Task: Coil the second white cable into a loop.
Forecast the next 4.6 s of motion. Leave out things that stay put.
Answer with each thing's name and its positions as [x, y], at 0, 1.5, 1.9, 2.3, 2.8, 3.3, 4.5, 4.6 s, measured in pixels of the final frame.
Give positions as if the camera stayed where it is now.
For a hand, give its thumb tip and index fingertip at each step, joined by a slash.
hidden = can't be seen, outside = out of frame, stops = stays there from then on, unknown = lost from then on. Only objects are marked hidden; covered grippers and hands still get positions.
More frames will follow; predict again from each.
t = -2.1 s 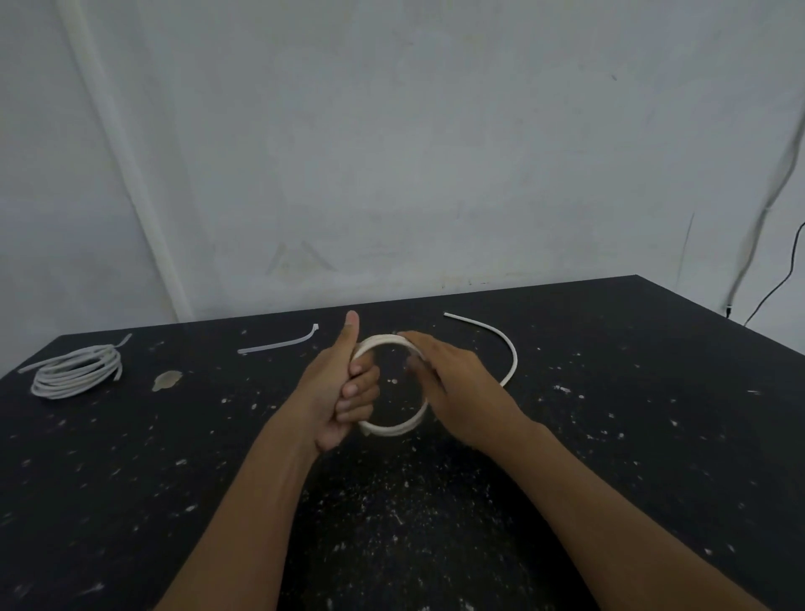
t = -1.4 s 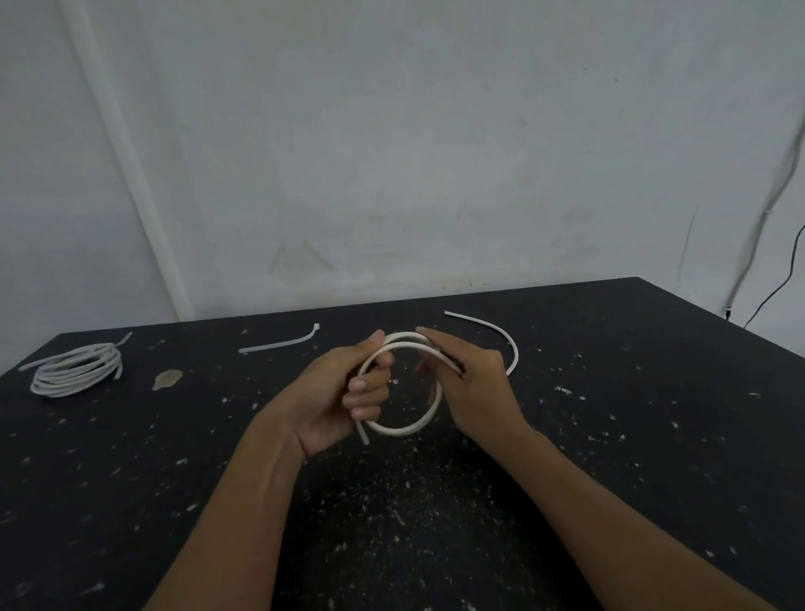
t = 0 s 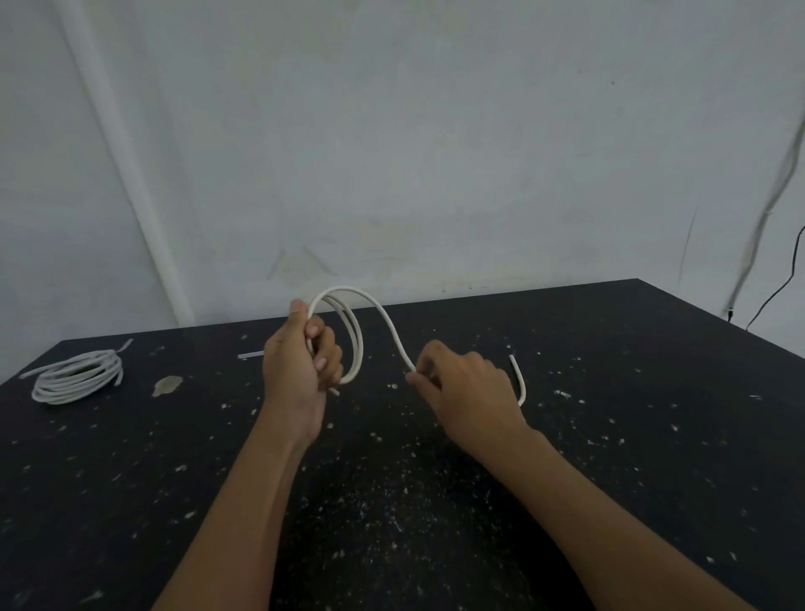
white cable: [358, 338] [390, 353] [402, 394] [422, 409] [412, 382] [412, 360] [413, 329] [416, 328]
left hand: [300, 302]/[321, 338] [372, 331]/[386, 385] [397, 335]/[390, 389] [398, 337]/[386, 382] [366, 319]/[365, 361] [371, 319]/[368, 364] [380, 321]/[379, 366] [386, 324]/[390, 365]
right hand: [408, 372]/[418, 363] [397, 368]/[409, 359] [400, 372]/[412, 358] [422, 352]/[420, 323] [429, 350]/[431, 354] [411, 362]/[413, 371] [426, 339]/[423, 321] [436, 334]/[425, 330]

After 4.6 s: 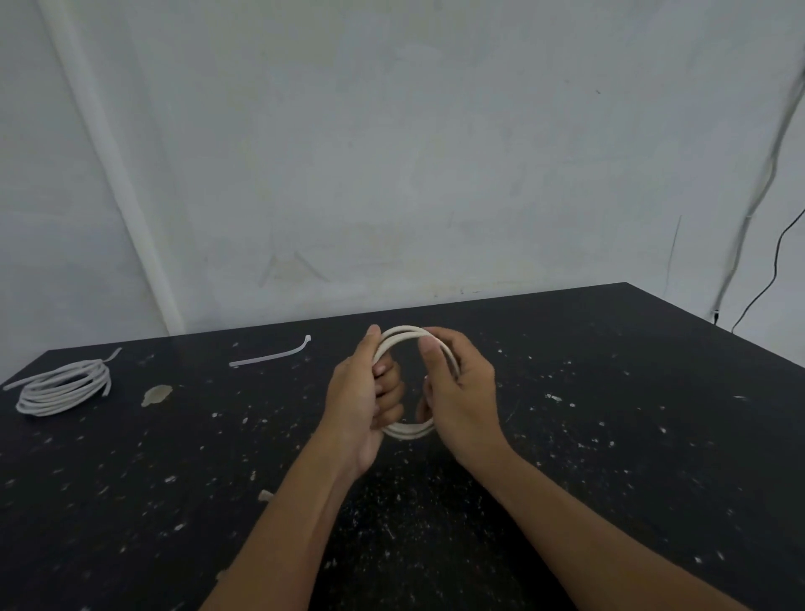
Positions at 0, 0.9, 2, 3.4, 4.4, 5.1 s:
white cable: [407, 334] [394, 336] [394, 343] [391, 346] [406, 347] [399, 360]
left hand: [378, 330]/[382, 371] [373, 322]/[375, 365] [378, 328]/[369, 372] [374, 331]/[369, 380] [394, 336]/[396, 375] [390, 337]/[372, 380]
right hand: [427, 340]/[417, 336] [414, 347]/[406, 323] [407, 350]/[403, 331] [413, 348]/[398, 345] [434, 338]/[441, 377] [428, 354]/[401, 349]

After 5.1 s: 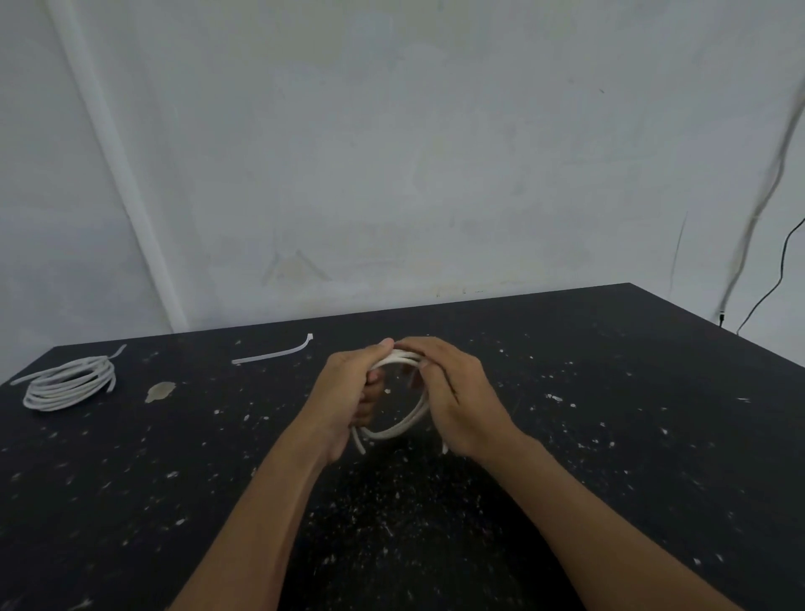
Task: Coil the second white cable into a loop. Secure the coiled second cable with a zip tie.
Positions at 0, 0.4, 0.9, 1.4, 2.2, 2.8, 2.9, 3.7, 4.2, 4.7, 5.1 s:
white cable: [399, 359] [416, 342] [412, 326] [421, 353] [269, 344] [305, 367] [317, 362] [372, 346] [392, 382] [402, 406] [398, 416]
white zip tie: [275, 354] [275, 354] [275, 354] [275, 354] [275, 354] [373, 324] [358, 328] [352, 343] [362, 363] [377, 347] [376, 352]
left hand: [390, 336]/[371, 378] [400, 321]/[420, 378] [362, 315]/[391, 382] [408, 323]/[424, 375] [269, 280]/[230, 321] [259, 314]/[280, 352] [264, 307]/[289, 344] [348, 324]/[356, 330] [356, 328]/[364, 331] [376, 350]/[386, 358] [372, 351]/[379, 375]
right hand: [427, 353]/[401, 347] [453, 318]/[449, 372] [459, 319]/[448, 366] [435, 323]/[432, 377] [310, 344]/[320, 327] [373, 326]/[366, 327] [365, 340]/[357, 340] [354, 367]/[347, 366] [403, 325]/[347, 385] [378, 364]/[360, 364] [386, 354]/[378, 339]

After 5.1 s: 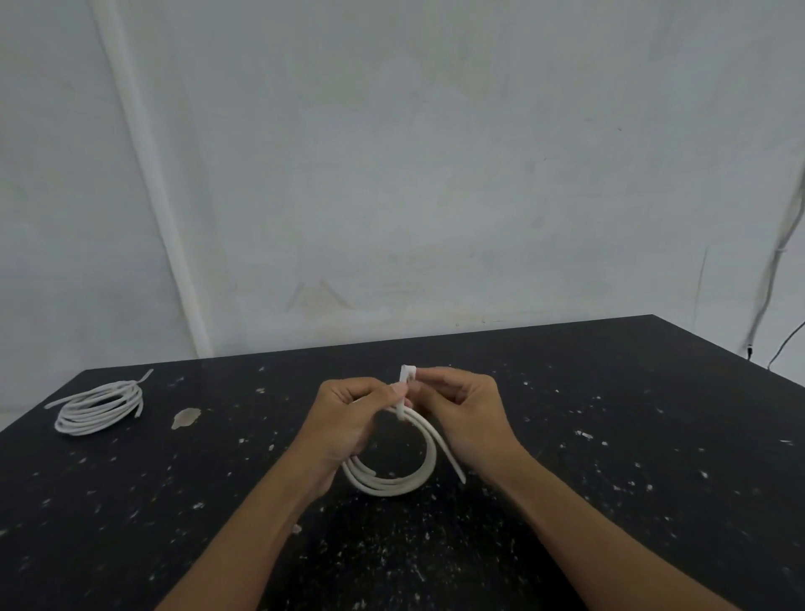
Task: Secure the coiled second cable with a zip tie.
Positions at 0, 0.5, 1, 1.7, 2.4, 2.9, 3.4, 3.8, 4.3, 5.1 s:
white cable: [429, 451] [428, 456] [428, 456] [424, 440] [433, 448] [431, 440] [437, 437] [434, 442] [384, 466] [66, 462]
white zip tie: [405, 384] [403, 387] [402, 388] [414, 381] [432, 381] [423, 377] [423, 366] [422, 366] [389, 351] [4, 463]
left hand: [402, 383]/[409, 409] [400, 386]/[409, 407] [400, 386]/[407, 410] [406, 377]/[408, 386] [422, 381]/[414, 371] [402, 373]/[399, 370] [410, 374]/[406, 371] [400, 373]/[397, 371] [347, 341]/[377, 357] [80, 502]/outside
right hand: [414, 386]/[406, 371] [411, 387]/[400, 373] [410, 387]/[402, 369] [429, 361]/[419, 363] [445, 345]/[442, 356] [428, 361]/[421, 376] [429, 361]/[416, 366] [419, 366]/[414, 375] [415, 352]/[390, 383] [106, 459]/[111, 444]

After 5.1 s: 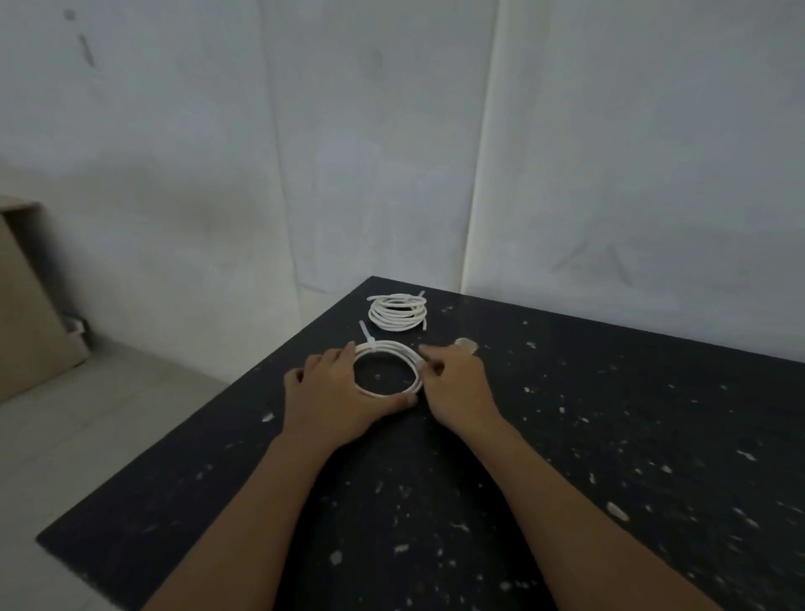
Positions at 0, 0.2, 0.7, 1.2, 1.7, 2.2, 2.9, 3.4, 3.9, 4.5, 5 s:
white cable: [398, 352] [391, 350] [385, 346] [387, 343] [379, 339] [380, 339] [449, 373] [454, 371] [443, 404] [471, 367] [473, 355]
white zip tie: [369, 336] [354, 336] [349, 334] [343, 331] [336, 328] [337, 330] [441, 281] [453, 283] [462, 290] [418, 284] [423, 289]
left hand: [419, 391]/[354, 339] [414, 380]/[348, 344] [392, 386]/[349, 361] [381, 382]/[352, 341] [367, 382]/[340, 346] [346, 346]/[322, 347] [426, 299]/[432, 298] [430, 302]/[438, 301] [417, 310]/[451, 309] [416, 284]/[419, 307] [402, 275]/[414, 298]
right hand: [422, 361]/[420, 348] [419, 357]/[413, 354] [396, 362]/[407, 337] [399, 353]/[413, 328] [422, 363]/[413, 347] [390, 373]/[397, 349] [469, 328]/[462, 305] [482, 318]/[478, 307] [492, 311]/[471, 317] [459, 353]/[418, 366] [425, 392]/[417, 387]

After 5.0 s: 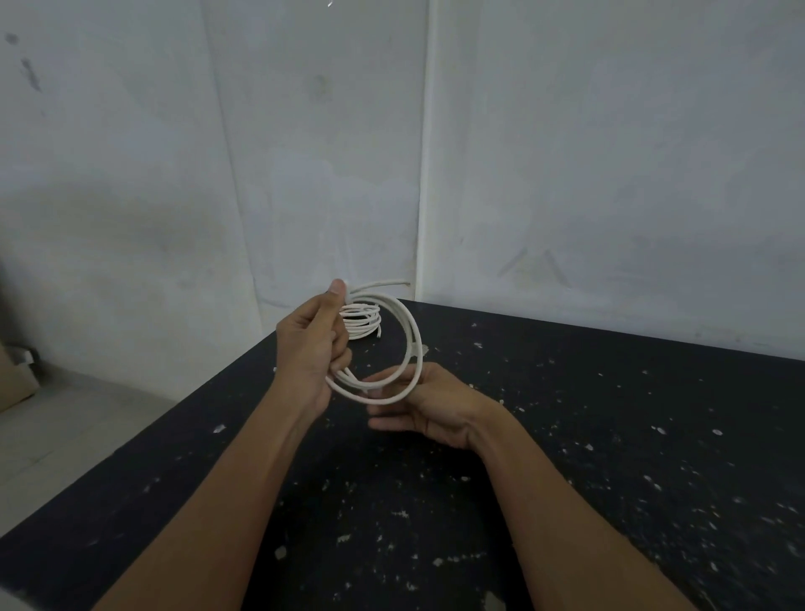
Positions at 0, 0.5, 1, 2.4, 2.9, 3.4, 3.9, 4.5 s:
white cable: [411, 355] [405, 381] [402, 366] [390, 401] [386, 402] [386, 410] [373, 404] [378, 407]
white zip tie: [364, 297] [368, 301] [357, 300] [375, 309] [377, 308] [369, 314] [356, 314] [368, 318]
left hand: [341, 284]/[353, 305] [364, 299]/[377, 316] [355, 300]/[362, 320] [365, 299]/[374, 309] [369, 300]/[385, 310] [364, 297]/[372, 293] [351, 297]/[359, 293] [367, 300]/[377, 298]
right hand: [371, 393]/[362, 388] [384, 307]/[379, 305] [417, 302]/[411, 302] [393, 312]/[369, 317] [401, 304]/[377, 315] [386, 311]/[373, 297] [374, 312]/[362, 323] [372, 310]/[388, 332]

